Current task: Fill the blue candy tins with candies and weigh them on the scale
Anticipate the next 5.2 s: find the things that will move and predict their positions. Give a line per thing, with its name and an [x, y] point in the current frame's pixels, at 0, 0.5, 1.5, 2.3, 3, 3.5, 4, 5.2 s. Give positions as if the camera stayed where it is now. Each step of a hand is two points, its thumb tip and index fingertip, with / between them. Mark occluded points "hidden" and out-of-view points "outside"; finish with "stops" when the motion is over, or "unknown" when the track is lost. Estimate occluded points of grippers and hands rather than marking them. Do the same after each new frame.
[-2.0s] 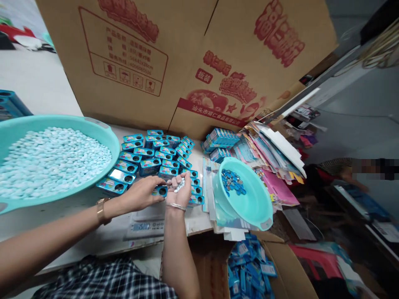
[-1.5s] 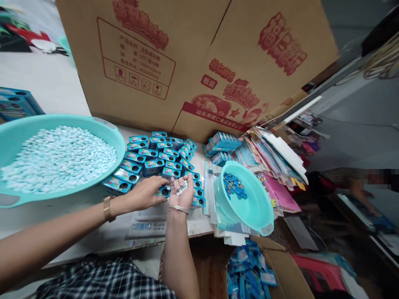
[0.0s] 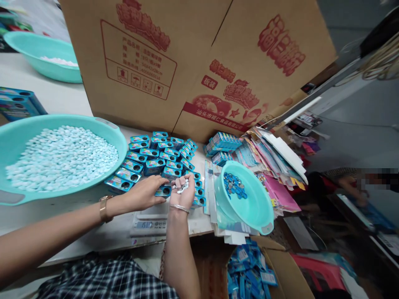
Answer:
blue candy tin: [162, 192] [159, 192] [123, 200] [122, 197] stops
blue candy tin: hidden [83, 222] hidden [159, 196] [157, 197] [157, 197] [181, 180] [158, 195]
handful of white candies: [182, 187] [209, 194] [202, 198] [207, 202] [198, 196] [193, 196] [182, 196] [205, 203]
left hand: [163, 199]/[169, 183] [156, 188]/[160, 170] [116, 201]/[127, 197] [157, 202]/[165, 189] [72, 204]/[68, 173] [147, 204]/[155, 188] [174, 195]/[188, 195] [126, 196]/[120, 167]
right hand: [194, 172]/[187, 178] [214, 182]/[214, 190] [209, 186]/[209, 193] [215, 191]/[214, 195] [206, 183]/[203, 188] [201, 182]/[198, 187] [190, 185]/[185, 187] [212, 191]/[209, 195]

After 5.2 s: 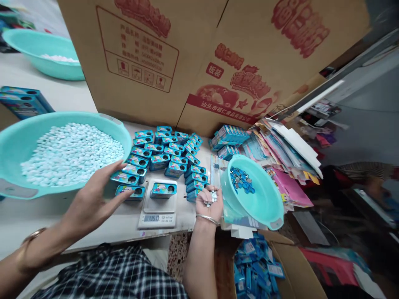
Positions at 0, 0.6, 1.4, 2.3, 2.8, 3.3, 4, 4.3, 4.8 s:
blue candy tin: [164, 190] [164, 190] [165, 189] [164, 189] [165, 188] [165, 189] [172, 179] [178, 180] [180, 179]
handful of white candies: [211, 198] [202, 192] [192, 184] [209, 190] [196, 186] [203, 193] [193, 192] [188, 192] [189, 191]
left hand: [131, 191]/[124, 162] [118, 204]/[118, 180] [164, 195]/[169, 180] [162, 194]/[164, 174] [162, 194]/[168, 179] [158, 193]/[166, 179] [163, 185]/[175, 176] [171, 181]/[185, 176] [174, 181]/[187, 175]
right hand: [218, 186]/[215, 190] [209, 180]/[206, 184] [204, 168]/[197, 174] [218, 177]/[214, 182] [206, 172]/[202, 179] [211, 180]/[209, 185] [203, 183]/[200, 185] [197, 182]/[194, 183] [198, 181]/[196, 183]

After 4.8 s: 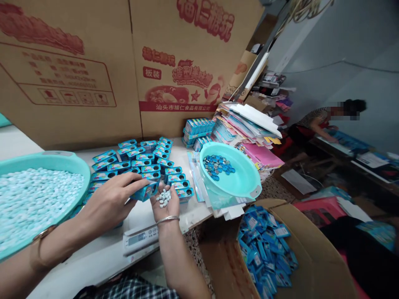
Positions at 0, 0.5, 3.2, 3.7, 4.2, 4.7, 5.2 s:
blue candy tin: [143, 190] [144, 192] [55, 243] stops
blue candy tin: hidden hidden [102, 225] [149, 202] stops
blue candy tin: hidden hidden [53, 271] [81, 256] [20, 298] outside outside
handful of white candies: [164, 198] [160, 198] [184, 197] [203, 202] [186, 198] [180, 193] [162, 188]
left hand: [133, 195]/[149, 184] [134, 195]/[151, 189] [85, 262]/[85, 221] [106, 251]/[112, 223] outside/[43, 274] unknown
right hand: [172, 184]/[168, 187] [168, 185]/[164, 188] [187, 184]/[189, 188] [207, 189]/[207, 194] [190, 185]/[190, 189] [183, 179]/[181, 184] [169, 169]/[165, 177]

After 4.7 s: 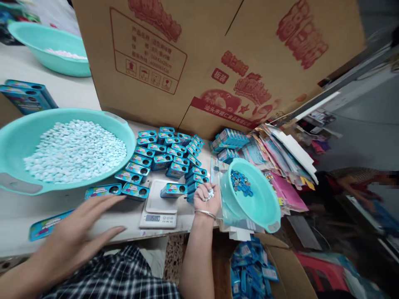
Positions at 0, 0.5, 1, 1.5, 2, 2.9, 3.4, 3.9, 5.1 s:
blue candy tin: [174, 190] [172, 189] [170, 189] [169, 190] [169, 191] [169, 191] [180, 171] [190, 170] [189, 176]
blue candy tin: [53, 226] [53, 226] [53, 226] [53, 226] [53, 226] [53, 226] [53, 226] [53, 226] [167, 195]
handful of white candies: [208, 195] [196, 184] [194, 184] [196, 184] [194, 184] [218, 199] [229, 209] [230, 212] [221, 205]
right hand: [214, 184]/[213, 187] [207, 170]/[201, 175] [205, 168]/[199, 174] [206, 173]/[201, 177] [205, 173]/[200, 177] [226, 188]/[224, 193] [238, 199]/[235, 204] [240, 201]/[237, 206] [227, 195]/[225, 199]

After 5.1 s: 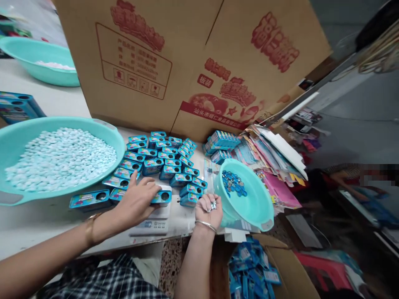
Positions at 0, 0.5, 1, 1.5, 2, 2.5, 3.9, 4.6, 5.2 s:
blue candy tin: [158, 198] [159, 193] [159, 193] [159, 193] [159, 192] [174, 184] [156, 192] hidden hidden
handful of white candies: [212, 205] [204, 198] [192, 192] [190, 190] [192, 195] [183, 198] [198, 197] [181, 190] [183, 194]
right hand: [218, 195]/[216, 199] [213, 188]/[211, 192] [200, 179]/[196, 183] [197, 176]/[194, 182] [202, 182]/[198, 187] [192, 187]/[188, 189] [207, 185]/[205, 189] [191, 179]/[188, 181] [191, 183]/[190, 185]

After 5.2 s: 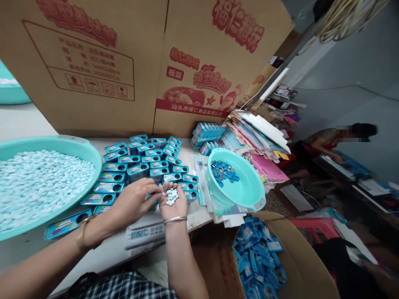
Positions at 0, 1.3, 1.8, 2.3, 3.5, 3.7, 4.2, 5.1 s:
blue candy tin: hidden hidden outside [57, 206] [148, 199] [148, 199] [150, 197] [150, 171]
blue candy tin: hidden hidden outside [29, 245] [70, 250] [73, 251] [74, 253] [77, 258]
handful of white candies: [171, 196] hidden [190, 185] [199, 197] [187, 196] [185, 193] [182, 196] [164, 193]
left hand: [160, 194]/[160, 195] [52, 205]/[23, 174] outside [86, 234]/[103, 190] unknown

